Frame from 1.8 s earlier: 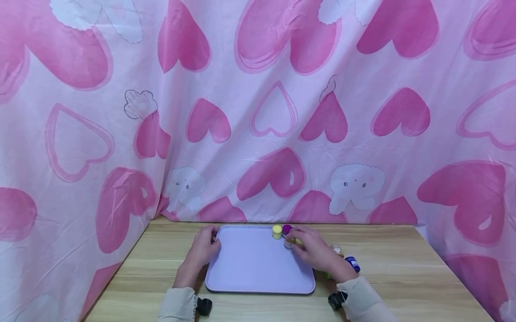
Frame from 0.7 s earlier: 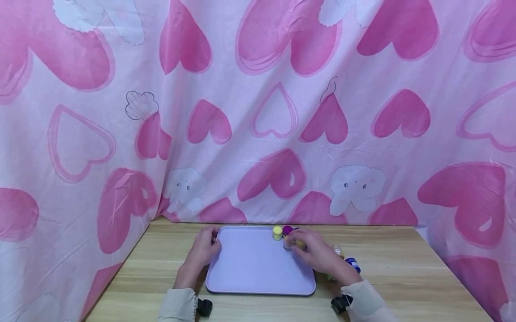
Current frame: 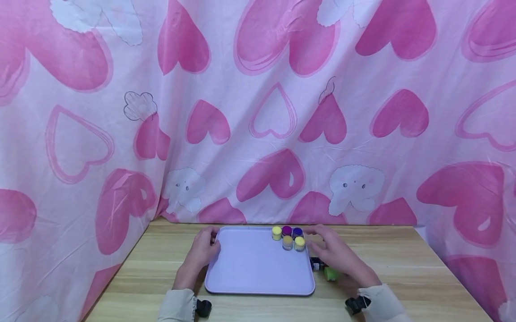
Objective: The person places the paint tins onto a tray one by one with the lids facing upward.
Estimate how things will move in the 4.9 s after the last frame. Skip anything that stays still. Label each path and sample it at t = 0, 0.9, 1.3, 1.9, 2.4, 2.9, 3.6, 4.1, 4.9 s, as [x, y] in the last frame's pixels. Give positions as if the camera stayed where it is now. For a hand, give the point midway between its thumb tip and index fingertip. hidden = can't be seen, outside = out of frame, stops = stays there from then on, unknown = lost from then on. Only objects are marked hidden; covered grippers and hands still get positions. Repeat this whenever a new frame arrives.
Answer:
black paint tin: [316, 264] [316, 264] [316, 264] [317, 263] [317, 263] [316, 263] [314, 258] [310, 256] [301, 249]
right hand: [306, 239] [317, 254] [318, 260] [317, 265] [317, 266] [317, 266] [313, 257] [310, 254] [302, 251]

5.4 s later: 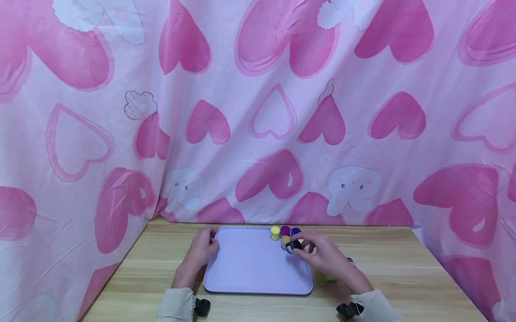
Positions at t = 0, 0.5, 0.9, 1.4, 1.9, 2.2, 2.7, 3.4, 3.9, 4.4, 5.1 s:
black paint tin: [293, 247] [285, 243] [282, 243] [278, 241] stops
right hand: [293, 249] [285, 248] [282, 245] [277, 243] [273, 245] [272, 245] [271, 243] [273, 243] [275, 244] [286, 242] [301, 241]

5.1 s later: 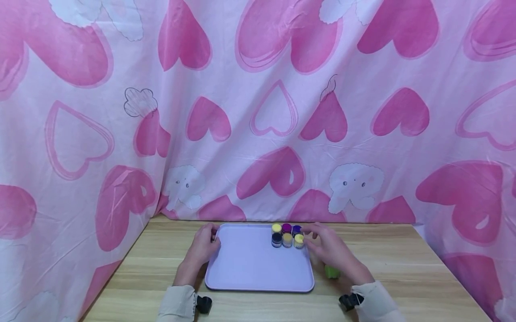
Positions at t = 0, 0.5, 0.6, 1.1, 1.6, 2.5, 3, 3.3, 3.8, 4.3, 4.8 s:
ochre paint tin: hidden hidden hidden hidden [333, 247] [334, 247] [335, 246] [335, 244] [328, 242] [317, 244] [308, 246]
right hand: [303, 239] [313, 238] [316, 237] [328, 239] [331, 243] [331, 249] [331, 246] [331, 242] [325, 239] [314, 243] [306, 246]

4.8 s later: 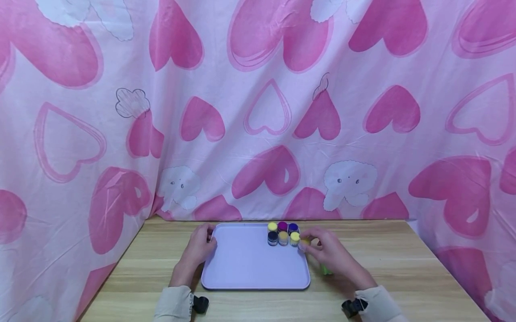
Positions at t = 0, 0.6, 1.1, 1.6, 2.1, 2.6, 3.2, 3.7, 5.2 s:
right hand: [301, 244] [296, 249] [297, 253] [297, 254] [312, 244] [324, 246] [325, 256] [325, 257] [316, 248]

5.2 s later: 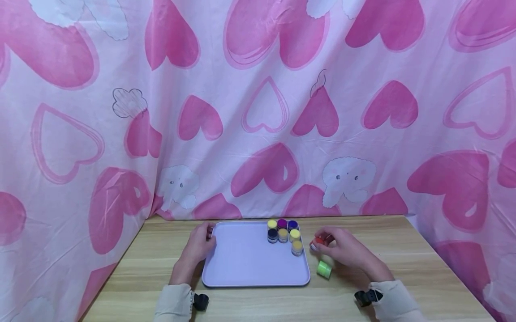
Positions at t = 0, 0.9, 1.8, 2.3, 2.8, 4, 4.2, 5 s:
red paint tin: [317, 244] [307, 239] [292, 240] [286, 241] [286, 246] stops
right hand: [315, 245] [306, 240] [290, 243] [284, 244] [284, 247] [286, 249] [286, 249] [302, 246]

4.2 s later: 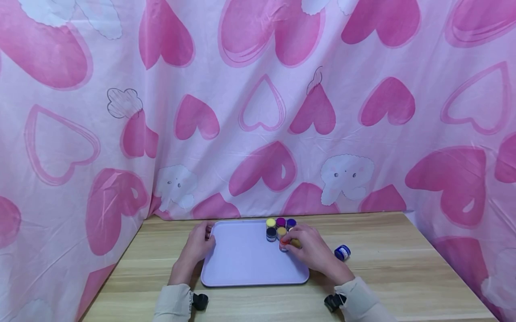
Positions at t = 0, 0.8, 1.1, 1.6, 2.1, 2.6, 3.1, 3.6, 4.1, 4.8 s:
lime green paint tin: [322, 266] [322, 266] [322, 266] [322, 266] [324, 264] [321, 260] [320, 255] [313, 253] [306, 252] [293, 247]
right hand: [284, 247] [300, 244] [306, 249] [316, 259] [320, 271] [320, 264] [318, 258] [310, 257] [303, 256] [291, 251]

